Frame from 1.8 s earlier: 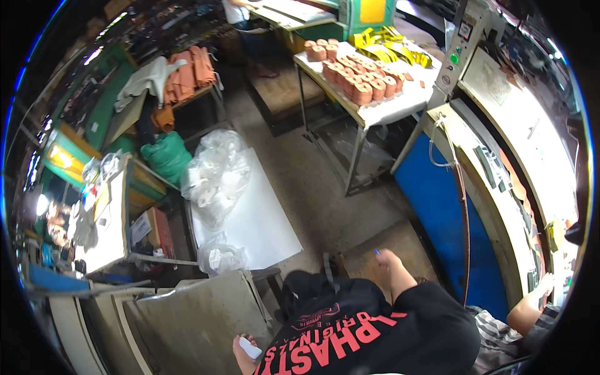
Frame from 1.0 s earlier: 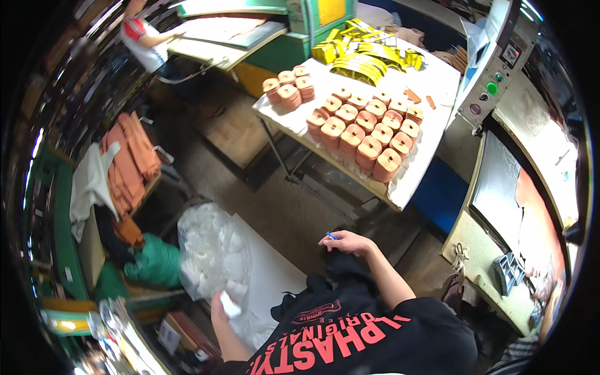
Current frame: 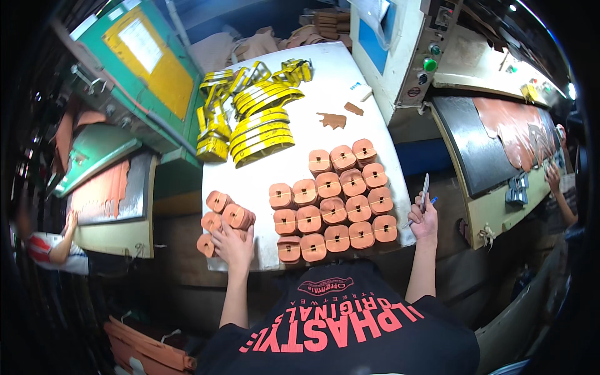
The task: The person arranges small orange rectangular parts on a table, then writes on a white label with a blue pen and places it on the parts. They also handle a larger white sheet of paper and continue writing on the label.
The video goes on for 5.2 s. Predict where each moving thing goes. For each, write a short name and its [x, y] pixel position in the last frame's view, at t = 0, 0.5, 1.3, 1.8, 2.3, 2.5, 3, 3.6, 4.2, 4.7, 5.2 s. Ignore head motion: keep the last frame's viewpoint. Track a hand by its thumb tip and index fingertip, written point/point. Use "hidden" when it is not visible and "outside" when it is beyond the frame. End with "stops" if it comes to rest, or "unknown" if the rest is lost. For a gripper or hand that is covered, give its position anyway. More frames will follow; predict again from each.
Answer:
small white label cards: [426, 190] [421, 201] [424, 201] [418, 204] [420, 201] stops
blue pen: [433, 201] [426, 211] stops
banded stack of orange pieces: [236, 217] [242, 215] [246, 215] [241, 212] [281, 156] [300, 167] stops
banded stack of orange pieces: [235, 237] [239, 235] [243, 234] hidden hidden hidden [278, 174] stops
left hand: [249, 229]/[219, 218] [253, 229]/[228, 216] [258, 223]/[234, 209] [252, 219]/[230, 203] [286, 168]/[275, 142] [302, 179]/[296, 156] [276, 159]/[285, 160] [296, 201]/[288, 177] unknown
right hand: [427, 193]/[420, 195] [426, 203]/[416, 206] [428, 204]/[418, 202] [423, 205]/[412, 202] stops

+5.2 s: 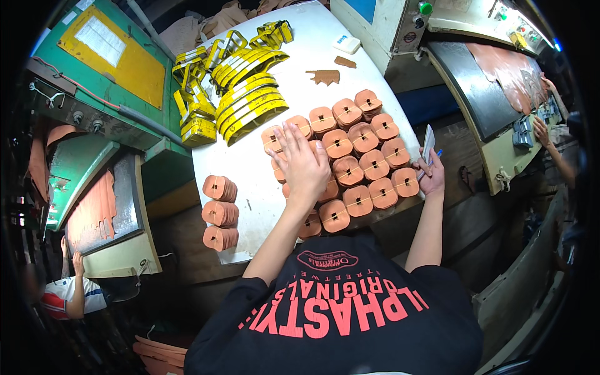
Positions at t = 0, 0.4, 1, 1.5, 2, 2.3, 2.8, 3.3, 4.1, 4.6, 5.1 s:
banded stack of orange pieces: [219, 214] [219, 214] [219, 214] [219, 214] [216, 213] [216, 213] [215, 212] [224, 214] [235, 209] stops
left hand: [316, 146]/[290, 127] [319, 146]/[299, 129] [356, 156]/[350, 132] [260, 171]/[251, 154] [223, 212]/[201, 208] [236, 211]/[202, 205] [234, 209]/[209, 207] [243, 213]/[217, 206] [255, 212]/[227, 197] stops

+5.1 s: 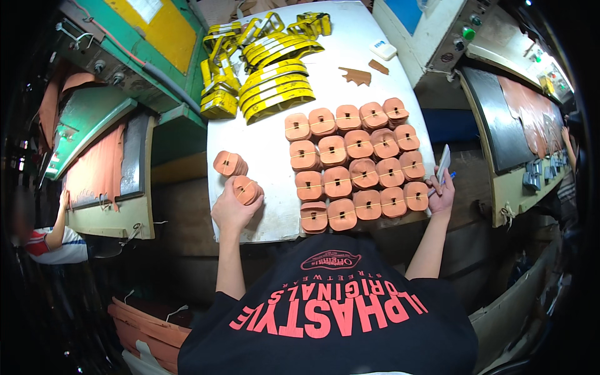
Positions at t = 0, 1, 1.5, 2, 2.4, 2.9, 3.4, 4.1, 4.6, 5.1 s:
banded stack of orange pieces: [230, 164] [230, 164] [230, 164] [230, 164] [227, 164] [230, 153] [262, 154] stops
banded stack of orange pieces: [246, 190] [249, 184] [255, 185] stops
left hand: [262, 198]/[237, 178] [257, 190]/[236, 172] [264, 191]/[242, 173] [270, 191]/[243, 169] [241, 172]/[217, 163] [242, 151]/[221, 141] [275, 157]/[253, 145] [302, 193]/[294, 163] [311, 218]/[304, 182] [311, 217]/[304, 181]

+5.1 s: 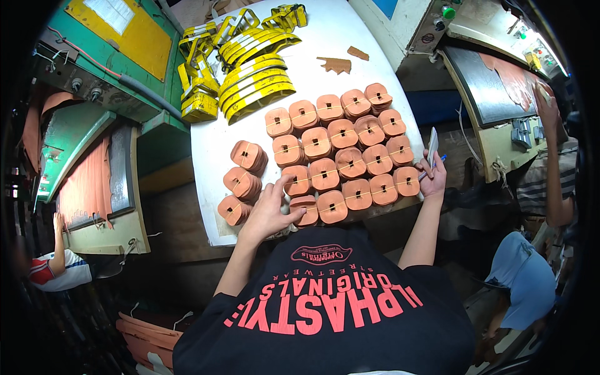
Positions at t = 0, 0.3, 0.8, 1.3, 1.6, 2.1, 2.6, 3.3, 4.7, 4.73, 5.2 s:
small white label cards: [432, 147] [432, 146] [432, 147] [433, 147] [434, 146] [433, 146] [434, 145] [432, 141] [430, 154] [413, 151] [220, 206]
blue pen: [441, 159] [441, 159] [441, 159] [441, 159] [444, 159] hidden hidden hidden [440, 171] [426, 169] [231, 200]
left hand: [302, 212]/[291, 176] [274, 189]/[267, 168] [252, 180]/[249, 173] [256, 180]/[247, 161] [259, 180]/[251, 162] [259, 176]/[252, 160] [260, 176]/[251, 159] [260, 174]/[251, 155] [249, 220]/[252, 208] [248, 225]/[252, 213] [119, 238]/[122, 234]
right hand: [436, 152]/[426, 151] [436, 152]/[426, 152] [436, 152]/[426, 150] [435, 152]/[426, 151] [438, 153]/[427, 151] [437, 149]/[427, 148] [437, 149]/[427, 148] [436, 146]/[426, 143] [434, 165]/[424, 148] [418, 164]/[405, 148] [222, 208]/[223, 203]

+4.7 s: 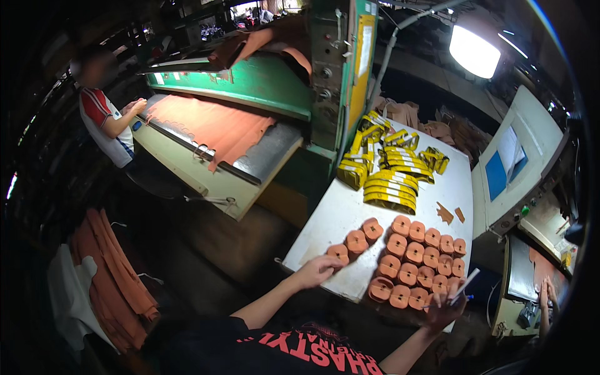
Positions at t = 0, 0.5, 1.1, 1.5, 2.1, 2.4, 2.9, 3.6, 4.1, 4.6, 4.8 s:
small white label cards: [465, 284] [309, 243] [328, 248] [324, 247] [322, 249] [322, 249] [321, 249] [322, 245] [317, 244] [334, 279] [380, 301]
blue pen: [466, 298] [322, 246] [338, 249] [335, 249] [333, 251] [335, 252] [334, 251] [334, 247] [328, 246] [349, 284] [396, 308]
long white paper sheet: hidden hidden hidden [234, 32] [233, 32] [233, 31] [232, 30] [191, 41] [146, 75] [292, 129] [353, 191]
left hand: [327, 270]/[339, 265] [226, 184]/[235, 186] [205, 70]/[208, 63] [229, 48]/[233, 44] [228, 46]/[232, 43] [230, 47]/[233, 45] [231, 46]/[233, 45] [171, 32]/[168, 36] [99, 97]/[104, 94] [228, 136]/[229, 139] [351, 209]/[346, 212]
right hand: [463, 293]/[462, 280] [312, 245]/[312, 243] [328, 249]/[328, 250] [325, 247]/[326, 249] [324, 250]/[325, 251] [325, 250]/[324, 251] [324, 249]/[324, 251] [324, 245]/[323, 248] [318, 244]/[318, 245] [338, 283]/[335, 278] [384, 305]/[380, 300]

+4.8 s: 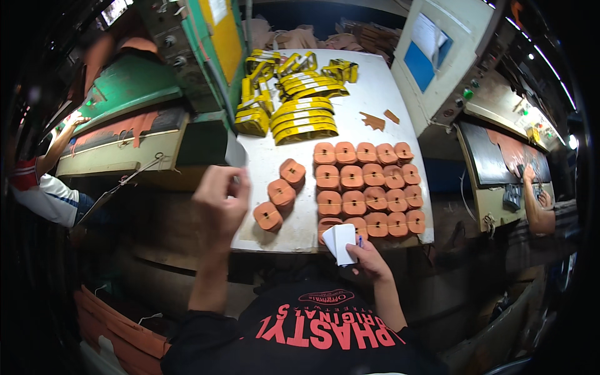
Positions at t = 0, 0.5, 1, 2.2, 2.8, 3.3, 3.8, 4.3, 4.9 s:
small white label cards: [341, 243] [393, 218] [406, 202] [401, 203] [399, 204] [399, 204] [400, 204] [361, 207] [320, 214]
blue pen: [361, 244] [406, 227] [417, 214] [415, 214] [414, 213] [414, 213] [414, 213] [383, 211] [341, 214]
long white paper sheet: [235, 152] [332, 198] [338, 180] [338, 180] [338, 180] [336, 191] [336, 187] [331, 177] [331, 177]
left hand: [242, 172]/[239, 177] [361, 208]/[365, 199] outside outside outside [317, 199]/[325, 172] [310, 205]/[315, 172] [330, 205]/[331, 183] [317, 204]/[321, 198]
right hand: [346, 245]/[341, 241] [398, 221]/[392, 215] [409, 206]/[403, 203] [405, 207]/[401, 200] [403, 207]/[399, 200] [403, 207]/[399, 201] [404, 208]/[399, 200] [368, 208]/[360, 205] [327, 215]/[332, 207]

